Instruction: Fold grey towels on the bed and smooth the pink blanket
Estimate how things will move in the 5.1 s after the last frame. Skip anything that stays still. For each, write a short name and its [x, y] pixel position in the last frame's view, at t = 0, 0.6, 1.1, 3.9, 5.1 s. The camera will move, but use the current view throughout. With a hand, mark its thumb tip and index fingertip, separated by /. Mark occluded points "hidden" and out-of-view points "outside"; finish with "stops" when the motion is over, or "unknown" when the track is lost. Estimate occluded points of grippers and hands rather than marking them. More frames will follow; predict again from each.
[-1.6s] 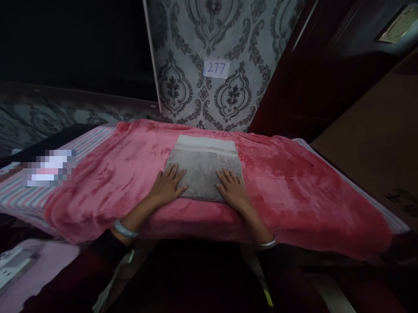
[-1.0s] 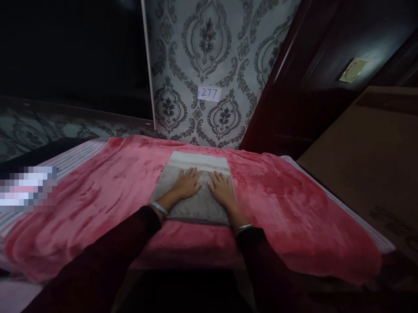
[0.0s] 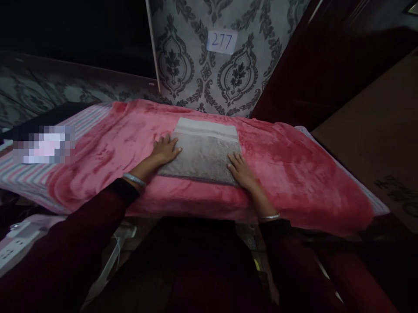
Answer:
left hand: [181, 149]/[178, 140] [201, 180]/[210, 167] [193, 171]/[202, 165] [197, 143]/[202, 140] [207, 124]/[205, 124]
right hand: [226, 165]/[227, 155] [231, 178]/[236, 177] [216, 172]/[221, 171] [195, 179]/[193, 179] [194, 180]/[192, 185]

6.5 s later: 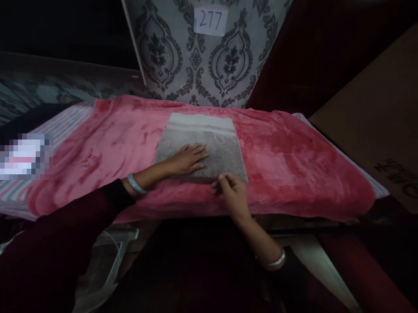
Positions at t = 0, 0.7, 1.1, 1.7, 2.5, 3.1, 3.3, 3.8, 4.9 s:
left hand: [204, 167]/[211, 155] [192, 177]/[194, 159] [182, 153]/[183, 142] [177, 151]/[173, 139] [188, 139]/[184, 130] [166, 138]/[163, 131] [163, 137]/[161, 129] [165, 135]/[163, 137] [162, 147]/[154, 135]
right hand: [216, 173]/[210, 177] [225, 177]/[223, 164] [216, 155]/[214, 144] [206, 159]/[205, 146] [208, 143]/[209, 134] [225, 146]/[228, 138] [234, 149]/[234, 142] [229, 148]/[228, 150] [232, 161]/[232, 158]

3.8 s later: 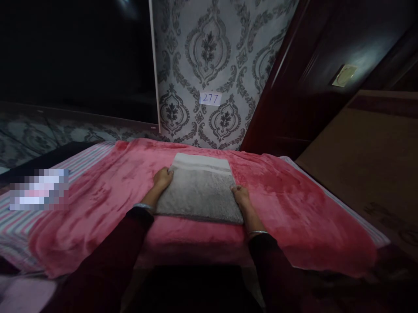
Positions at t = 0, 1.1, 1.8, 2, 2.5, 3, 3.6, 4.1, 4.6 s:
left hand: [172, 172]/[170, 173] [169, 183]/[163, 172] [196, 194]/[199, 182] [198, 194]/[201, 183] [205, 170]/[204, 164] [200, 165]/[200, 159] [187, 162]/[185, 158] [177, 171]/[176, 164] [172, 195]/[168, 178]
right hand: [229, 186]/[228, 188] [232, 199]/[232, 195] [203, 201]/[201, 187] [202, 203]/[200, 190] [202, 204]/[199, 190] [206, 167]/[207, 159] [208, 167]/[209, 163] [224, 179]/[225, 173] [237, 201]/[238, 192]

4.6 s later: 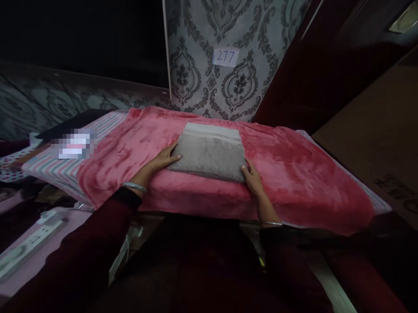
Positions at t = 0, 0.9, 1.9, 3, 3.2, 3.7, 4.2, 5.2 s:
right hand: [242, 165]/[244, 159] [238, 173]/[241, 161] [243, 183]/[236, 173] [222, 157]/[218, 149] [215, 139]/[214, 132] [210, 142]/[210, 136] [220, 140]/[225, 136] unknown

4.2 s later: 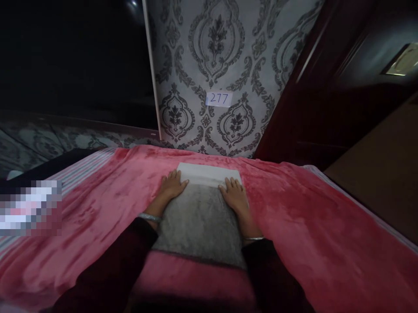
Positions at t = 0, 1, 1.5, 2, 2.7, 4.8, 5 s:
left hand: [187, 181]/[180, 172] [197, 179]/[191, 171] [180, 186]/[178, 177] [201, 206]/[200, 189] [201, 213]/[193, 194] [165, 222]/[164, 203] [166, 217]/[163, 198]

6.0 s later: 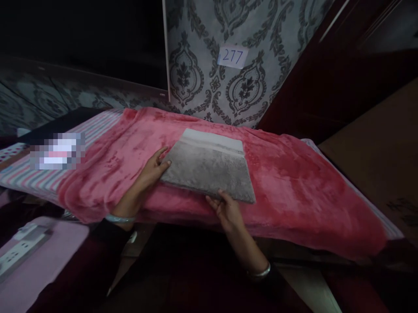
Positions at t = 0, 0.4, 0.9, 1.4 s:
folded grey towel with pale stripes: [210, 163] [210, 163] [207, 167] [205, 171]
left hand: [173, 163]/[169, 151] [174, 171]/[173, 159] [202, 196]/[213, 188] [197, 196]/[208, 188]
right hand: [217, 191]/[223, 187] [219, 204]/[220, 207] [242, 165]/[242, 162] [218, 142]/[218, 138]

